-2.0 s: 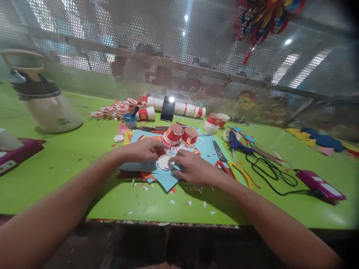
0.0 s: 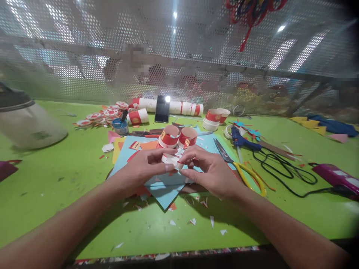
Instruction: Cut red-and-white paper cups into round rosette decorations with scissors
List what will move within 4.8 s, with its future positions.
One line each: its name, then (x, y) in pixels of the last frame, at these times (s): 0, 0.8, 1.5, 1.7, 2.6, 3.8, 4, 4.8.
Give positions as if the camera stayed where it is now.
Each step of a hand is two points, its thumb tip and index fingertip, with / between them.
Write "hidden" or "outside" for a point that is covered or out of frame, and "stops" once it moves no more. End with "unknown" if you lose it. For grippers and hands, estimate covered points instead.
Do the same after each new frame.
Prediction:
white round paper cup base: (172, 161) (178, 159) (178, 158) (178, 160) (164, 145) (165, 153) (169, 160) hidden
left hand: (176, 168)/(180, 156) (169, 157)/(181, 151) (169, 158)/(181, 149) (169, 158)/(180, 150) (158, 145)/(165, 134) (167, 162)/(170, 141) (172, 169)/(175, 146) unknown
right hand: (181, 171)/(179, 167) (187, 164)/(186, 160) (186, 163)/(184, 159) (186, 164)/(185, 161) (207, 144)/(202, 146) (219, 126)/(219, 136) (221, 127)/(216, 127) (208, 137)/(209, 132)

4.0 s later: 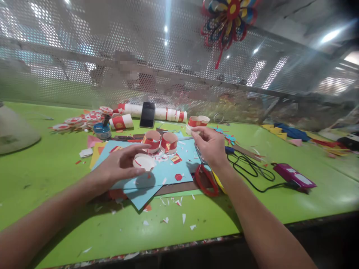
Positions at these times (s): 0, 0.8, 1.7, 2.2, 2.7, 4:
white round paper cup base: (144, 162) hidden (150, 174) (151, 173) (152, 176) (150, 177)
right hand: (193, 133)/(191, 132) (188, 142)/(190, 137) (183, 142)/(182, 140) (186, 140)/(186, 141) (180, 155)/(180, 156) (164, 183)/(158, 188)

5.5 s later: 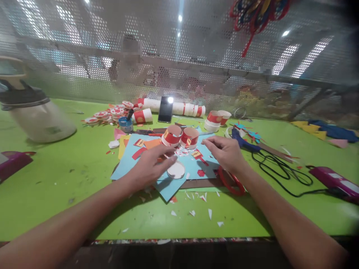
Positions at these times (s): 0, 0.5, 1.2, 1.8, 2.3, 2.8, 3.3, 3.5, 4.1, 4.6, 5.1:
white round paper cup base: (176, 170) (176, 170) (177, 170) (181, 158) (186, 175) (186, 179) (160, 141) (166, 142) (166, 141) (167, 153) (171, 156)
scissors with red and yellow handles: (229, 178) (229, 178) (229, 178) (229, 178) (229, 178) (228, 167) (241, 168) (248, 162) (262, 195) (232, 230) (223, 233)
left hand: (176, 158)/(177, 154) (164, 143)/(166, 150) (180, 166)/(176, 159) (176, 149)/(190, 153) (187, 183)/(197, 167) (186, 194)/(196, 173) (158, 135)/(166, 136) (168, 147)/(169, 136) (169, 147)/(176, 140) (159, 157)/(176, 136) (163, 167)/(181, 147)
right hand: (205, 141)/(202, 146) (205, 142)/(203, 147) (189, 154)/(189, 160) (190, 151)/(185, 153) (215, 169)/(209, 170) (236, 180)/(227, 160) (229, 166)/(230, 163) (235, 165)/(235, 164) (270, 219)/(244, 189) (229, 260)/(218, 233) (216, 257)/(211, 237)

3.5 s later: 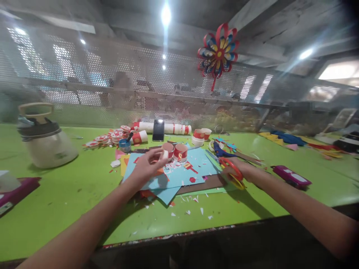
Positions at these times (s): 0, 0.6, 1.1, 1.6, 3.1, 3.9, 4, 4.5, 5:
white round paper cup base: (164, 155) (165, 154) (167, 160) (169, 163) (170, 166) (171, 167) (171, 168) (171, 168) (172, 172)
scissors with red and yellow handles: (226, 167) (230, 183) (213, 208) (209, 214) (202, 216) (202, 220) (203, 221) (213, 223) (216, 222)
left hand: (166, 158)/(166, 151) (167, 158)/(171, 153) (162, 164)/(171, 150) (164, 171)/(175, 157) (164, 169)/(174, 159) (166, 171)/(176, 160) (166, 171)/(176, 161) (165, 174)/(177, 163) (166, 180)/(179, 167)
right hand: (217, 170)/(218, 170) (234, 196)/(220, 183) (211, 223)/(206, 214) (205, 229)/(202, 219) (197, 234)/(195, 222) (194, 233)/(196, 224) (194, 233)/(195, 224) (217, 229)/(203, 231) (221, 220)/(206, 231)

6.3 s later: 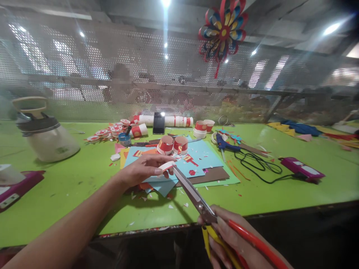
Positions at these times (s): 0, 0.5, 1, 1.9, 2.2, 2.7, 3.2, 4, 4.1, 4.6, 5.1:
white round paper cup base: (167, 167) (168, 168) (168, 168) (169, 162) stops
scissors with red and yellow handles: (210, 217) (209, 218) (208, 217) (208, 221) (202, 216) stops
left hand: (162, 173)/(175, 162) (162, 174)/(175, 163) (164, 173)/(176, 163) (167, 170)/(175, 152) (172, 171)/(174, 152) stops
right hand: (218, 224)/(199, 215) (216, 224)/(201, 227) (210, 218)/(204, 231) (198, 231)/(197, 220) (194, 226)/(193, 215) (192, 226)/(193, 206) (192, 228)/(195, 204) (191, 226)/(196, 202) (192, 225)/(196, 202) (192, 223)/(195, 203) (195, 222)/(191, 217)

